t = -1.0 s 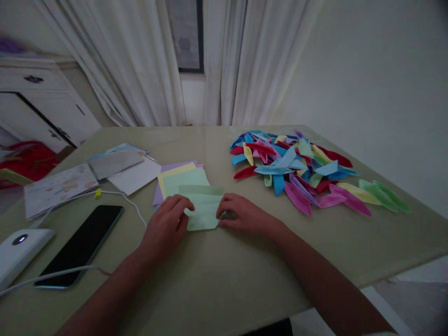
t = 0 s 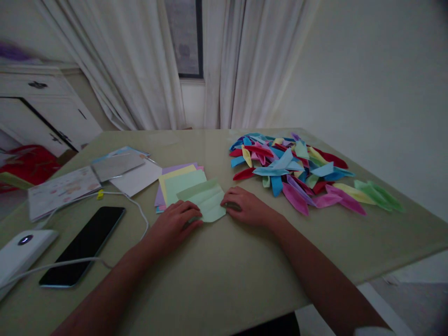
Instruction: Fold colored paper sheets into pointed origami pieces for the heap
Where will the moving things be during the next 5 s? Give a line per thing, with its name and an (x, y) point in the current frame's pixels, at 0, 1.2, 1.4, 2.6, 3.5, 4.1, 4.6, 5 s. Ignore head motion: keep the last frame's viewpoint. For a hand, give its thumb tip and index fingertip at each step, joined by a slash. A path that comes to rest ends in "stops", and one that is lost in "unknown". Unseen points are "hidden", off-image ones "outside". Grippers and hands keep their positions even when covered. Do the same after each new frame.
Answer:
left hand: (201, 222)/(202, 218) (200, 220)/(204, 212) (206, 230)/(212, 220) (200, 221)/(199, 226) (200, 221)/(202, 213) (197, 229)/(207, 222) (206, 231)/(206, 233) (207, 224)/(207, 224)
right hand: (228, 210)/(221, 206) (225, 200)/(222, 189) (224, 200)/(220, 197) (214, 220)/(212, 219) (221, 231)/(214, 229) (222, 209)/(227, 201) (216, 239)/(211, 232) (212, 224)/(213, 224)

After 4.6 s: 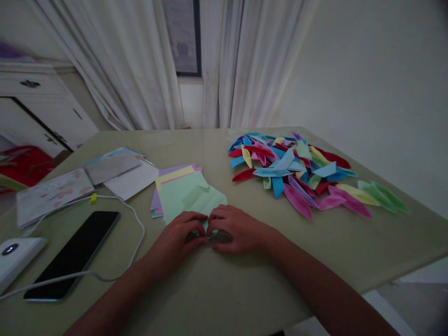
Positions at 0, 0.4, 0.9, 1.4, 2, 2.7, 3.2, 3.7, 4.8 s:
left hand: (204, 236)/(204, 238) (205, 228)/(206, 229) (202, 228)/(204, 229) (205, 231)/(205, 233) (204, 231)/(206, 227) (204, 228)/(206, 224) (203, 229)/(208, 228) (199, 222)/(203, 223) (195, 209)/(191, 199)
right hand: (215, 245)/(209, 237) (210, 228)/(212, 228) (209, 228)/(212, 227) (210, 231)/(211, 230) (210, 226)/(214, 225) (211, 229)/(214, 227) (224, 219)/(218, 219) (229, 204)/(225, 205) (223, 195)/(223, 197)

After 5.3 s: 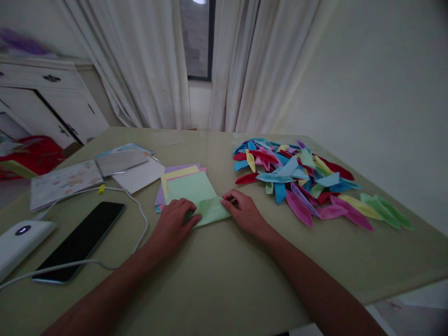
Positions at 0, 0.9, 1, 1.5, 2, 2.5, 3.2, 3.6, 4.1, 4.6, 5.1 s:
light green origami paper being folded: (209, 210) (205, 208) (204, 209) (213, 231) (217, 233) (220, 230) (208, 206) (211, 207) (215, 214) (213, 212) (213, 209)
left hand: (200, 216)/(196, 216) (189, 204)/(189, 205) (191, 207)/(192, 207) (203, 221)/(204, 220) (204, 217)/(206, 220) (206, 219)/(210, 217) (193, 203)/(193, 207) (201, 211)/(200, 213) (208, 220)/(203, 230) (212, 226)/(209, 231) (213, 221)/(214, 224)
right hand: (223, 202)/(223, 203) (222, 201)/(222, 203) (219, 206)/(221, 196) (213, 219)/(212, 219) (214, 215)/(212, 216) (218, 210)/(216, 211) (221, 202)/(223, 204) (225, 197)/(228, 202) (225, 199)/(225, 203) (226, 198)/(225, 201) (225, 197)/(223, 215)

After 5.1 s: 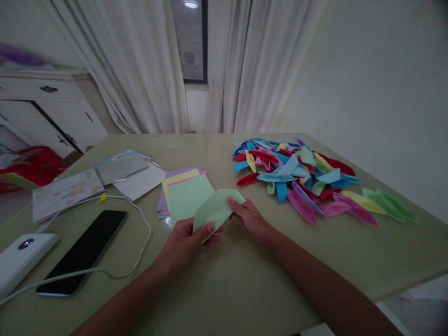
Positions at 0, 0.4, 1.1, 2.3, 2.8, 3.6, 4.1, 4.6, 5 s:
light green origami paper being folded: (216, 211) (212, 199) (213, 198) (219, 204) (216, 197) (217, 197) (215, 200) (207, 199) (208, 201)
left hand: (216, 223)/(217, 227) (200, 210)/(199, 216) (208, 216)/(205, 224) (212, 222)/(212, 224) (211, 225)/(211, 220) (215, 229)/(211, 227) (216, 230)/(214, 226) (213, 224)/(214, 222) (213, 225)/(212, 224)
right hand: (227, 199)/(226, 216) (240, 191)/(241, 177) (218, 225)/(209, 225) (216, 233)/(211, 231) (215, 221)/(217, 221) (216, 222)/(221, 223) (216, 227)/(221, 227) (213, 223)/(221, 224) (214, 219)/(220, 229)

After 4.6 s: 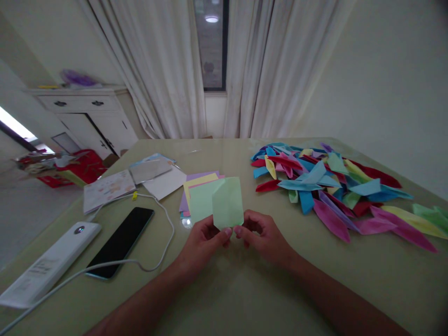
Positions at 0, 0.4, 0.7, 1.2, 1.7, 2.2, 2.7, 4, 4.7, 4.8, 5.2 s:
light green origami paper being folded: (227, 203) (228, 206) (229, 204) (228, 205) (229, 210) (231, 238) (241, 252) (243, 250) (246, 255) (245, 254) (241, 258)
left hand: (233, 230)/(233, 228) (233, 231)/(232, 230) (235, 233)/(233, 231) (233, 229)/(230, 232) (236, 233)/(232, 238) (227, 222)/(227, 224) (233, 229)/(233, 232) (230, 225)/(233, 226) (233, 230)/(232, 233) (233, 230)/(233, 232) (234, 231)/(233, 236)
right hand: (233, 229)/(241, 231) (235, 225)/(239, 235) (235, 224)/(239, 235) (237, 227)/(239, 241) (238, 232)/(240, 239) (234, 232)/(247, 238) (233, 227)/(237, 227) (236, 228)/(236, 224) (235, 232)/(237, 235) (234, 231)/(237, 235) (233, 232)/(242, 247)

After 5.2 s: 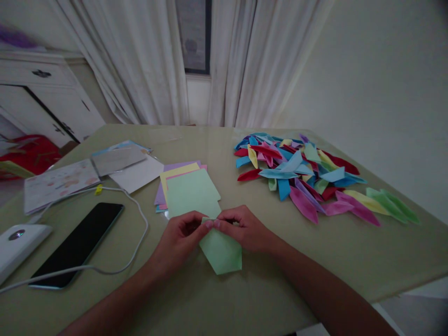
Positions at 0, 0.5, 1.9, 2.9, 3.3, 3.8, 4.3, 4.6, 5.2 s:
light green origami paper being folded: (221, 246) (216, 251) (216, 258) (215, 204) (218, 202) (214, 199) (213, 201) (215, 201) (218, 198)
left hand: (213, 221)/(213, 226) (212, 221)/(208, 234) (212, 223)/(205, 240) (210, 217)/(209, 204) (209, 217)/(203, 197) (198, 206)/(196, 192) (208, 214)/(204, 207) (209, 218)/(208, 205) (201, 216)/(204, 214)
right hand: (213, 222)/(222, 236) (213, 224)/(223, 237) (215, 235)/(233, 241) (226, 195)/(227, 207) (232, 188)/(231, 200) (229, 193)/(231, 194) (227, 196)/(228, 184) stops

